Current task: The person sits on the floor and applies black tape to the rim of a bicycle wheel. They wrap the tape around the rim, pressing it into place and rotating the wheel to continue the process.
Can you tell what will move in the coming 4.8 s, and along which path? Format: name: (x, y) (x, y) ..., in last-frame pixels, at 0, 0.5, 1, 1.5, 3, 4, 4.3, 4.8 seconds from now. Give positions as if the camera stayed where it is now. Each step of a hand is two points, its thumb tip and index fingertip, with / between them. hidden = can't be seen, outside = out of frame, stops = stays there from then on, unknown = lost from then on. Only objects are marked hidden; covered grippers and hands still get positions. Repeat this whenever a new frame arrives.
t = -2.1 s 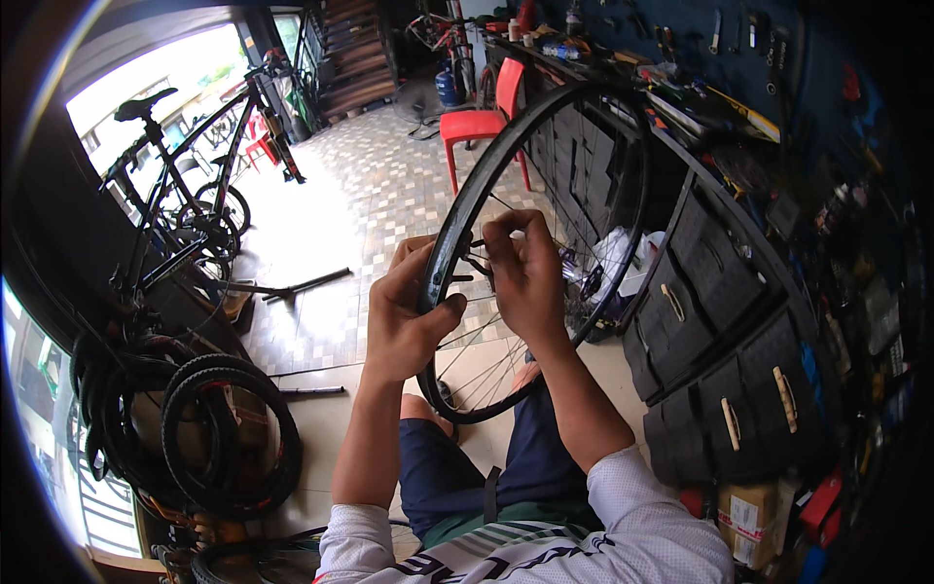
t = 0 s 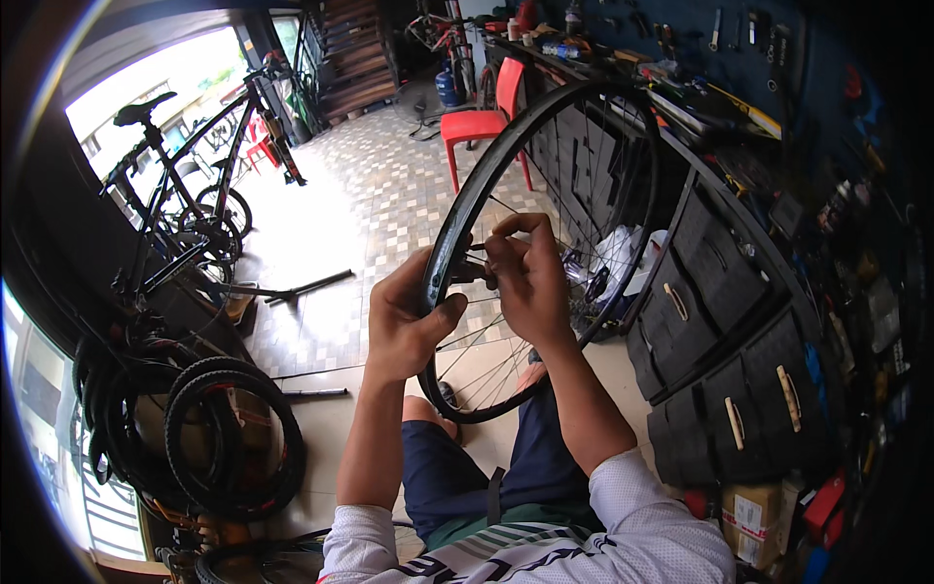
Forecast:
right hand: (481, 254)/(493, 233) (481, 246)/(496, 258) (475, 281)/(489, 244) (486, 232)/(497, 252) (491, 240)/(498, 249) (485, 267)/(505, 232) (485, 260)/(495, 241) (485, 281)/(496, 249)

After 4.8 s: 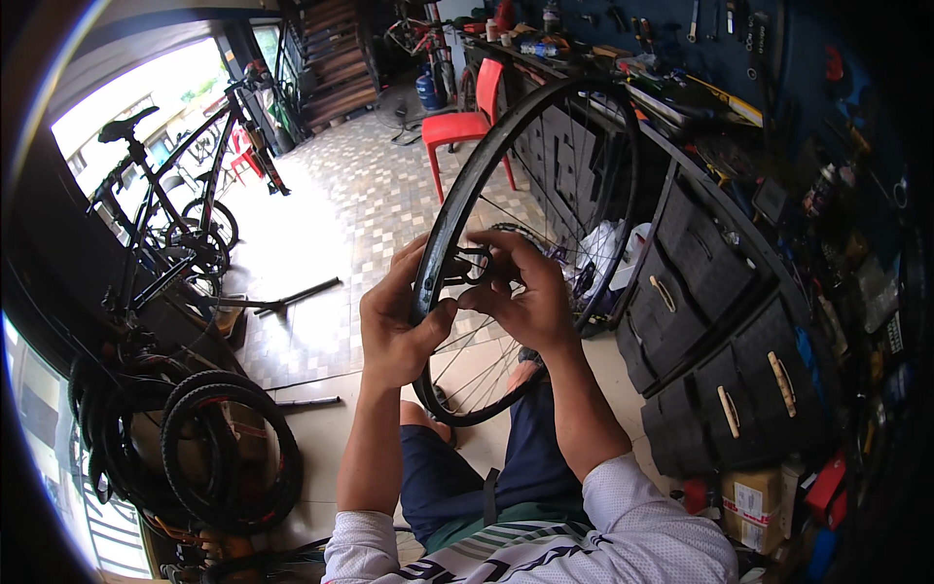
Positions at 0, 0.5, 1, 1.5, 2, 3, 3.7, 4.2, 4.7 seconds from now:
small metal spoke wrench: (474, 264) (468, 266) (519, 172) (481, 210) (483, 261) (483, 254) stops
left hand: (455, 309)/(445, 248) (453, 316)/(440, 243) (434, 338)/(450, 270) (449, 369)/(446, 313) (456, 326)/(461, 259) (454, 311)/(460, 244) stops
right hand: (466, 282)/(477, 249) (467, 269)/(468, 266) (530, 185)/(535, 172) (478, 227)/(485, 199) (482, 258)/(489, 241) (481, 268)/(495, 233) (485, 244)/(506, 214) (480, 243)/(491, 232) (475, 256)/(486, 240)

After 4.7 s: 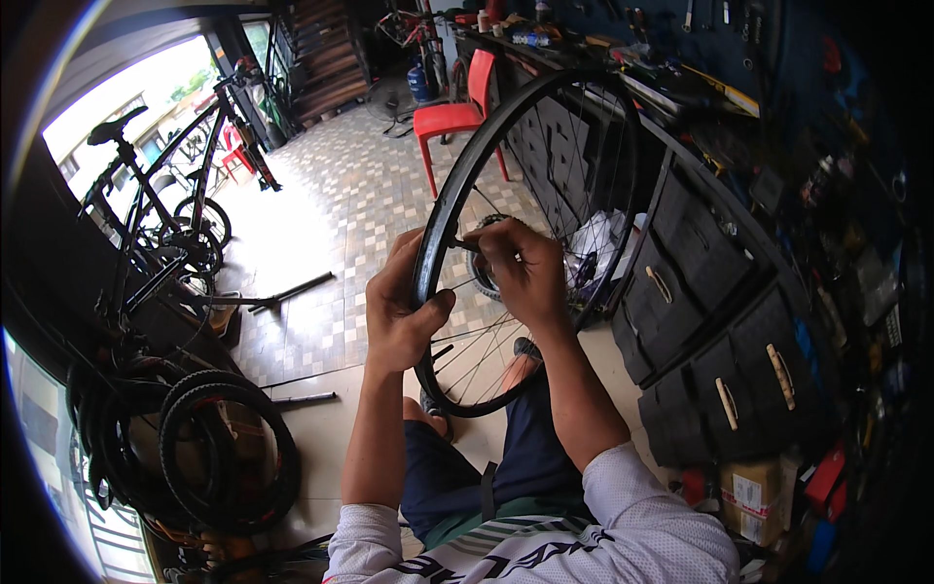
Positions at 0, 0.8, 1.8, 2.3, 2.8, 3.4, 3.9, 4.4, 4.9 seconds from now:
black spoked bicycle wheel without tire: (527, 242) (526, 243) (526, 247) (529, 242) (519, 246) (505, 241) stops
small metal spoke wrench: (468, 242) (465, 253) (507, 161) (487, 219) (472, 230) (467, 244) (481, 239) (471, 241) (474, 233)
left hand: (445, 302)/(442, 234) (442, 310)/(435, 233) (443, 328)/(448, 253) (451, 354)/(449, 303) (445, 301)/(448, 234) (445, 305)/(446, 232) (455, 298)/(456, 223) (447, 301)/(447, 229) (446, 293)/(448, 224)
right hand: (463, 250)/(474, 233) (464, 248)/(479, 223) (513, 181)/(515, 162) (498, 218)/(489, 219) (484, 227)/(484, 212) (467, 256)/(467, 219) (470, 244)/(484, 213) (457, 255)/(475, 214) (465, 235)/(478, 209)

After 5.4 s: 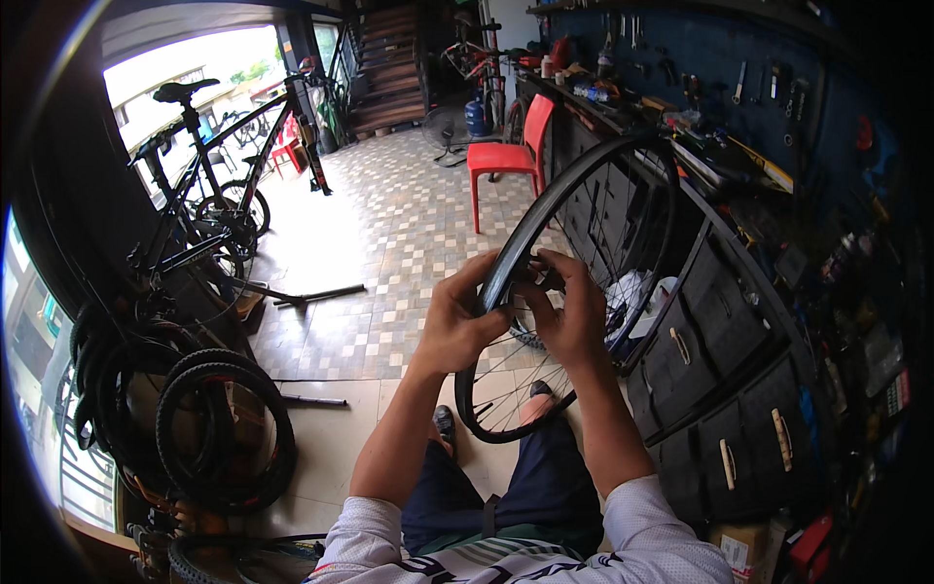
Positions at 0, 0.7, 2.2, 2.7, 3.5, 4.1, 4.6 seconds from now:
small metal spoke wrench: (537, 269) (547, 277) (561, 279) stops
left hand: (506, 318)/(516, 258) (510, 324)/(522, 263) (527, 329)/(533, 262) (521, 324)/(526, 254) (522, 321)/(528, 253) (529, 327)/(536, 255) (529, 328)/(533, 263)
right hand: (522, 281)/(541, 256) (526, 291)/(553, 263) (557, 281)/(560, 266) (550, 286)/(559, 276) (564, 282)/(577, 263) (558, 262)/(564, 277) (579, 273)/(574, 270)

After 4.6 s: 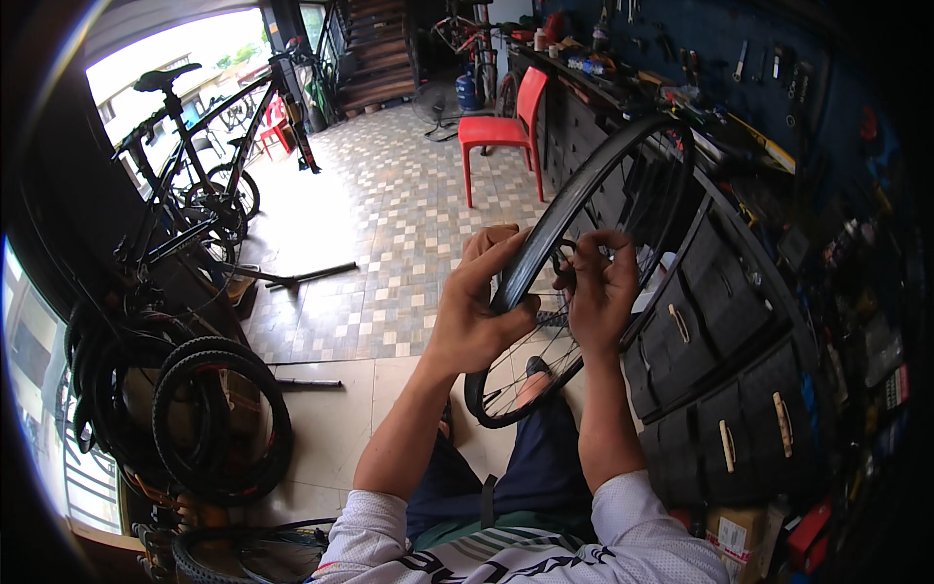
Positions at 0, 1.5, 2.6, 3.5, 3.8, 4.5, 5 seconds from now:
small metal spoke wrench: (565, 255) (557, 252) (573, 229) (541, 245) (531, 264) (564, 267) (577, 261)
left hand: (527, 307)/(531, 236) (518, 310)/(525, 235) (493, 322)/(508, 246) (496, 379)/(494, 303) (501, 331)/(509, 251) (521, 330)/(536, 266) (539, 326)/(543, 249)
right hand: (580, 247)/(575, 244) (549, 266)/(571, 238) (585, 236)/(587, 228) (539, 270)/(543, 250) (536, 283)/(537, 263) (568, 257)/(573, 248) (562, 271)/(586, 248)

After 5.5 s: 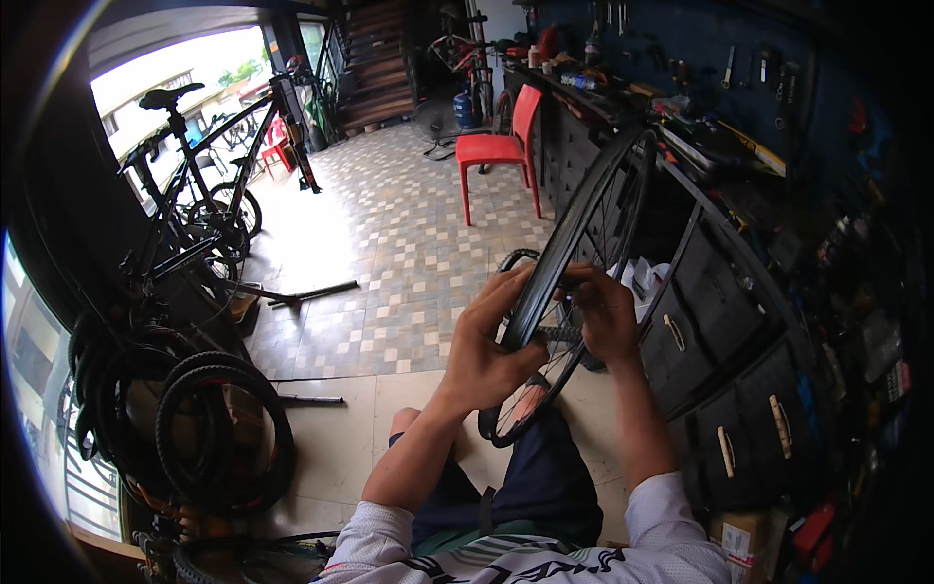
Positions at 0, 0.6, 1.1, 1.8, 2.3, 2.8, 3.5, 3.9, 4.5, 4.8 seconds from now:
black spoked bicycle wheel without tire: (571, 286) (593, 293) (600, 286) (596, 290) (590, 286) (599, 295) (592, 287) (596, 293) (594, 290) (588, 290)
small metal spoke wrench: (565, 282) hidden hidden (605, 281) hidden hidden hidden (595, 298) (593, 291) (592, 287)
left hand: (533, 345)/(540, 272) (559, 335)/(578, 299) (577, 331)/(599, 306) (600, 330)/(619, 309) (587, 344)/(604, 325) (608, 354)/(629, 321) (603, 330)/(613, 309) (600, 348)/(626, 318) (604, 344)/(614, 308) (605, 339)/(618, 319)
right hand: (571, 285)/(554, 278) (606, 267)/(566, 293) (593, 327)/(605, 288) (630, 282)/(596, 277) (603, 324)/(587, 300) (625, 303)/(601, 303) (617, 309)/(597, 298) (628, 297)/(599, 296) (621, 305)/(596, 300) (611, 297)/(593, 290)

